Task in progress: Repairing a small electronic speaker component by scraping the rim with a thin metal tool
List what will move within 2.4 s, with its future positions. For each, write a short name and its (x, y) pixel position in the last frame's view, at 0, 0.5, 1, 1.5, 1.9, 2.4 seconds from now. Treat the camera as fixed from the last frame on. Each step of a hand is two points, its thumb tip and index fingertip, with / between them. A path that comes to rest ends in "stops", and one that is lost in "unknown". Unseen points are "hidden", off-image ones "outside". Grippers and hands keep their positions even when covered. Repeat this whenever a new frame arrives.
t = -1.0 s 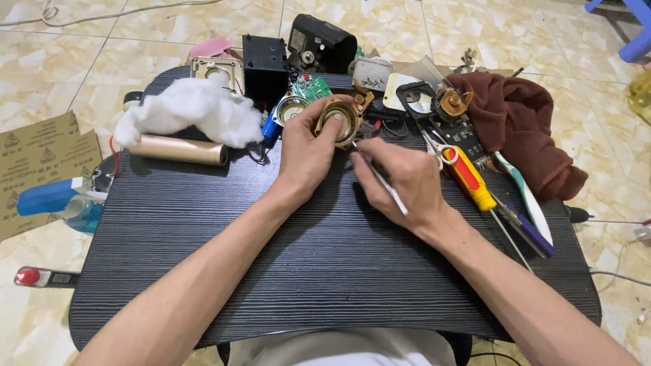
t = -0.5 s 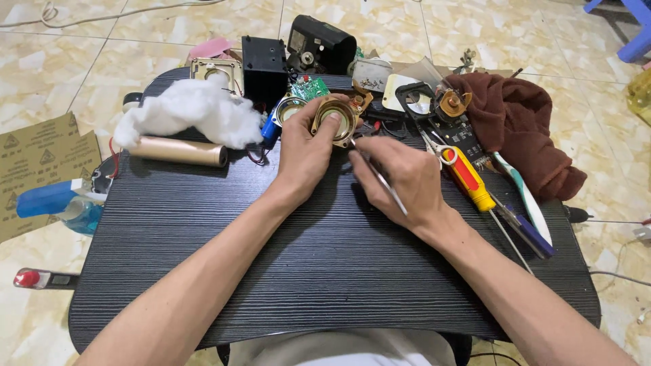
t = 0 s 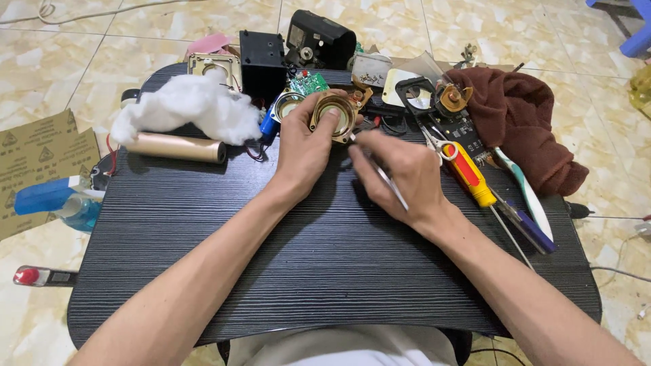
left hand: (341, 115)/(352, 92) (345, 122)/(346, 92) (340, 111)/(347, 98) (339, 110)/(345, 104) stops
right hand: (352, 150)/(353, 147) (350, 149)/(350, 144) (364, 135)/(363, 140) (352, 150)/(352, 153) stops

